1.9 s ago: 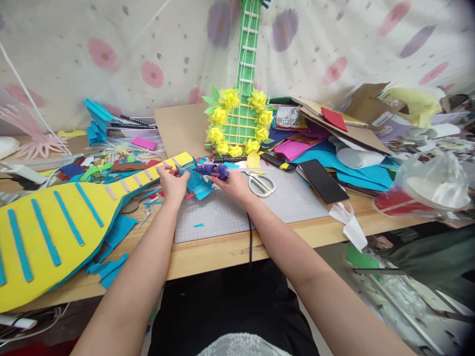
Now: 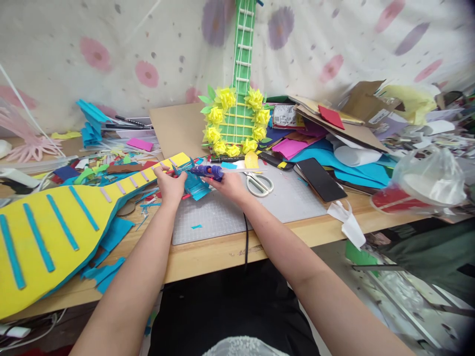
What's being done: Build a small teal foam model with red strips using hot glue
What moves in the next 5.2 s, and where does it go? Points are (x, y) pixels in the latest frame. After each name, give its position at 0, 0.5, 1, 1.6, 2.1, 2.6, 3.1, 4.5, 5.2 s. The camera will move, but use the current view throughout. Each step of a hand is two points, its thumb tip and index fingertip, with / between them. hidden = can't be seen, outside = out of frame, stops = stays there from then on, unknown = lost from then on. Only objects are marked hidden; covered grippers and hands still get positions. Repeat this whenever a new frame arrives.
blue hot glue gun: (209, 172) (208, 173) (210, 171) (211, 170) (224, 166) (277, 158) (272, 162) stops
left hand: (183, 174)/(168, 168) (183, 174)/(168, 168) (183, 174)/(168, 168) (183, 174)/(169, 169) (183, 175)/(167, 168) (184, 174)/(170, 167) (186, 174)/(172, 167) (192, 176)/(178, 167) (193, 176)/(179, 167)
right hand: (203, 178)/(209, 174) (202, 179)/(207, 174) (203, 178)/(208, 172) (205, 176)/(208, 170) (218, 172)/(221, 167) (268, 162)/(269, 166) (269, 167)/(283, 163) (202, 173)/(203, 156) (204, 173)/(205, 157)

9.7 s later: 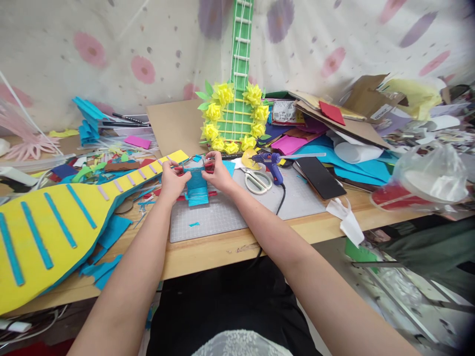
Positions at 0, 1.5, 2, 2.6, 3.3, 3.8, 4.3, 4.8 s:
teal foam model with red strips: (197, 187) (193, 186) (194, 179) stops
right hand: (202, 172)/(206, 158) (217, 159)/(218, 164) (220, 160)/(220, 163) (220, 160)/(220, 164) (219, 160)/(220, 164) (220, 161)/(220, 164) (222, 163)/(221, 165) (220, 166)/(218, 167)

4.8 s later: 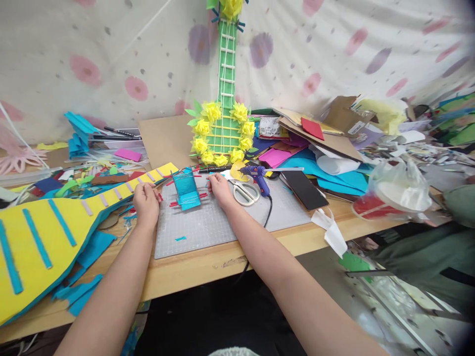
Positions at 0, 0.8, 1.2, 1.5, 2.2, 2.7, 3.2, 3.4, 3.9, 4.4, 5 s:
left hand: (151, 183)/(152, 187) (167, 183)/(158, 184) (162, 182)/(159, 184) (147, 179)/(150, 189) (165, 175)/(161, 174) (170, 174)/(166, 170) (187, 180)/(188, 165) (190, 176)/(191, 164) (190, 174)/(193, 157) (188, 172)/(191, 152) (189, 172)/(185, 151)
right hand: (209, 179)/(208, 179) (211, 170)/(213, 181) (207, 174)/(210, 177) (208, 173)/(208, 181) (194, 165)/(198, 168) (194, 169)/(196, 170) (194, 171)/(195, 171) (194, 171)/(196, 172) (195, 170)/(196, 172) (195, 169)/(195, 170) (195, 174)/(200, 174)

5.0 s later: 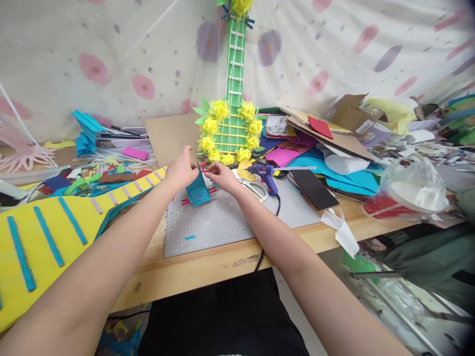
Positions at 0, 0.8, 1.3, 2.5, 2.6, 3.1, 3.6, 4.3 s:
left hand: (197, 171)/(193, 149) (198, 173)/(192, 151) (202, 173)/(194, 149) (182, 177)/(181, 175) (181, 176)/(181, 175) (179, 177)/(184, 174) (178, 175)/(183, 176) (182, 180)/(175, 170)
right hand: (203, 172)/(208, 172) (205, 172)/(207, 175) (207, 171)/(208, 173) (194, 168)/(191, 168) (190, 170)/(187, 170) (188, 171)/(185, 173) (188, 171)/(184, 175) (195, 163)/(192, 162)

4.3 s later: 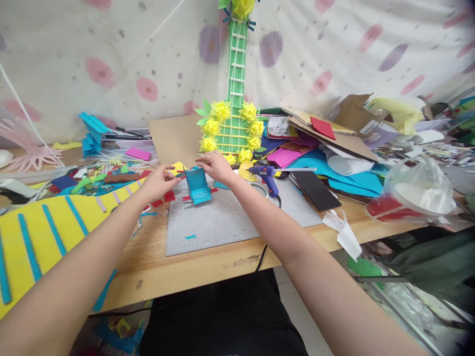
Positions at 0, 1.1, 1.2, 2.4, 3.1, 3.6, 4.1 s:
left hand: (183, 180)/(177, 170) (185, 176)/(175, 166) (184, 176)/(174, 166) (159, 182)/(154, 175) (196, 201)/(179, 174) (188, 189)/(183, 184) (188, 185)/(181, 177)
right hand: (196, 163)/(193, 163) (189, 173)/(190, 170) (189, 171)/(190, 165) (222, 181)/(220, 179) (216, 190)/(219, 173) (215, 188)/(212, 188) (211, 191)/(209, 191)

